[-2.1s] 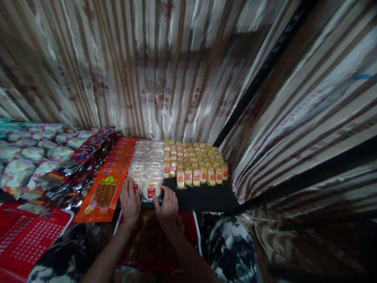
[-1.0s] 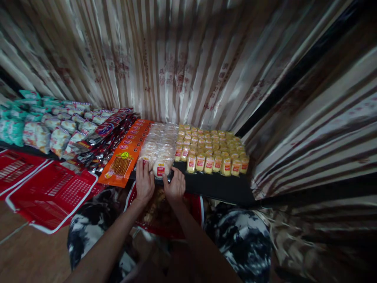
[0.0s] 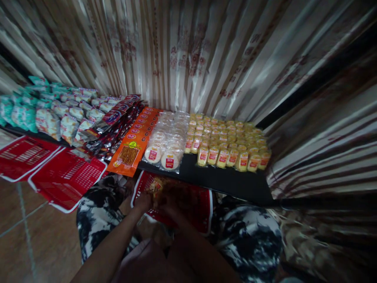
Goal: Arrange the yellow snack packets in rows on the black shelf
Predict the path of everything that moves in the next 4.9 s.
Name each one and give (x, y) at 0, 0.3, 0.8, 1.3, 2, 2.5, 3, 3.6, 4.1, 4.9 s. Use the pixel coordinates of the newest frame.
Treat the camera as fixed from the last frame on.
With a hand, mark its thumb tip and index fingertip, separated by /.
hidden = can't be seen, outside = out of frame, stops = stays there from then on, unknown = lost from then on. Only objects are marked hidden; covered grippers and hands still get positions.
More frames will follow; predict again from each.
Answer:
yellow snack packet with red label: hidden hidden hidden (190, 197) (198, 185) (201, 178) (193, 158) (192, 153) stops
left hand: (150, 202)/(153, 200) (157, 198)/(160, 196) (172, 197)/(171, 194) (188, 199)/(182, 193) (192, 190)/(195, 183) (196, 176)/(209, 169) (195, 173)/(195, 162) (192, 170)/(194, 159) (195, 169)/(199, 161) unknown
right hand: (161, 203)/(160, 199) (169, 200)/(169, 196) unknown

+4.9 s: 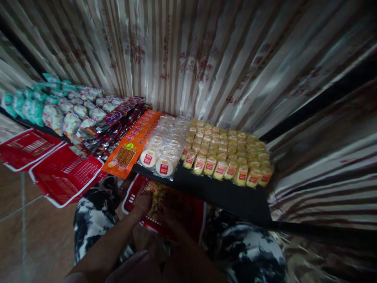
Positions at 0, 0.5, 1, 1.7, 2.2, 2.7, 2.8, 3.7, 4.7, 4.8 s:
yellow snack packet with red label: hidden hidden (150, 197) (189, 189) (204, 181) (202, 171) (201, 169) (195, 159) stops

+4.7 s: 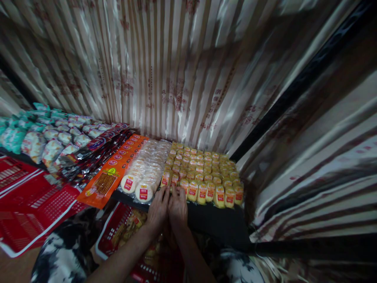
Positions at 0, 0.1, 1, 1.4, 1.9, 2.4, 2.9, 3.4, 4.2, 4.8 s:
left hand: (167, 200)/(170, 188) (167, 200)/(169, 188) (168, 197)/(170, 185) (170, 199)/(171, 187) (170, 199)/(172, 187) (169, 202)/(175, 192) (169, 202)/(175, 192) (172, 206)/(181, 197) (181, 206)/(191, 194) (182, 206)/(190, 195)
right hand: (173, 195)/(170, 184) (173, 194)/(170, 183) (175, 194)/(172, 183) (173, 195)/(170, 186) (173, 195)/(169, 185) (182, 214)/(179, 203) (182, 206)/(180, 194) (190, 210)/(187, 196) (197, 210)/(194, 195) (199, 206)/(198, 193)

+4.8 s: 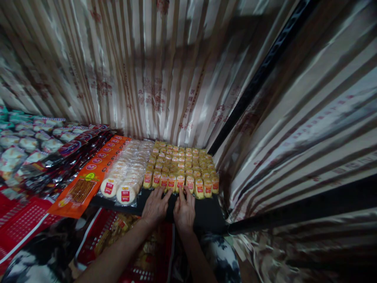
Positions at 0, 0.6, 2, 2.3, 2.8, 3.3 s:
left hand: (164, 201)/(172, 189) (175, 196)/(180, 187) (172, 198)/(180, 187) stops
right hand: (180, 198)/(179, 186) (184, 200)/(181, 187) (196, 199)/(193, 187) (202, 199)/(202, 188) (202, 198)/(201, 185) (206, 198)/(205, 186)

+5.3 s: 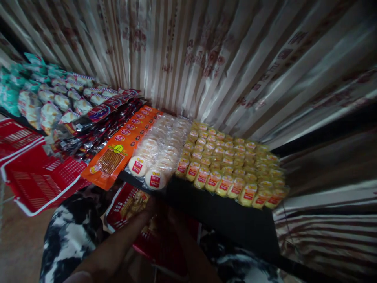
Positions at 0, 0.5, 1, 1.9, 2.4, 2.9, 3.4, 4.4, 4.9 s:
yellow snack packet with red label: hidden hidden (165, 216) (210, 217) (256, 213) (269, 202) (269, 200) (275, 205) (276, 206)

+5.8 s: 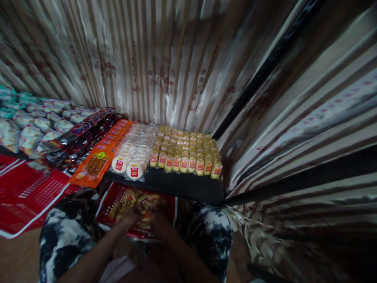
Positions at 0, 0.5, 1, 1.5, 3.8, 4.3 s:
yellow snack packet with red label: hidden (164, 209) (196, 184) (205, 174) (217, 178) (217, 178)
left hand: (142, 216)/(142, 211) (166, 217)/(166, 210) (203, 193)/(197, 187) (206, 180)/(206, 177) unknown
right hand: (153, 220)/(147, 214) (176, 210)/(173, 198) (207, 188)/(215, 179) (214, 183)/(213, 175) unknown

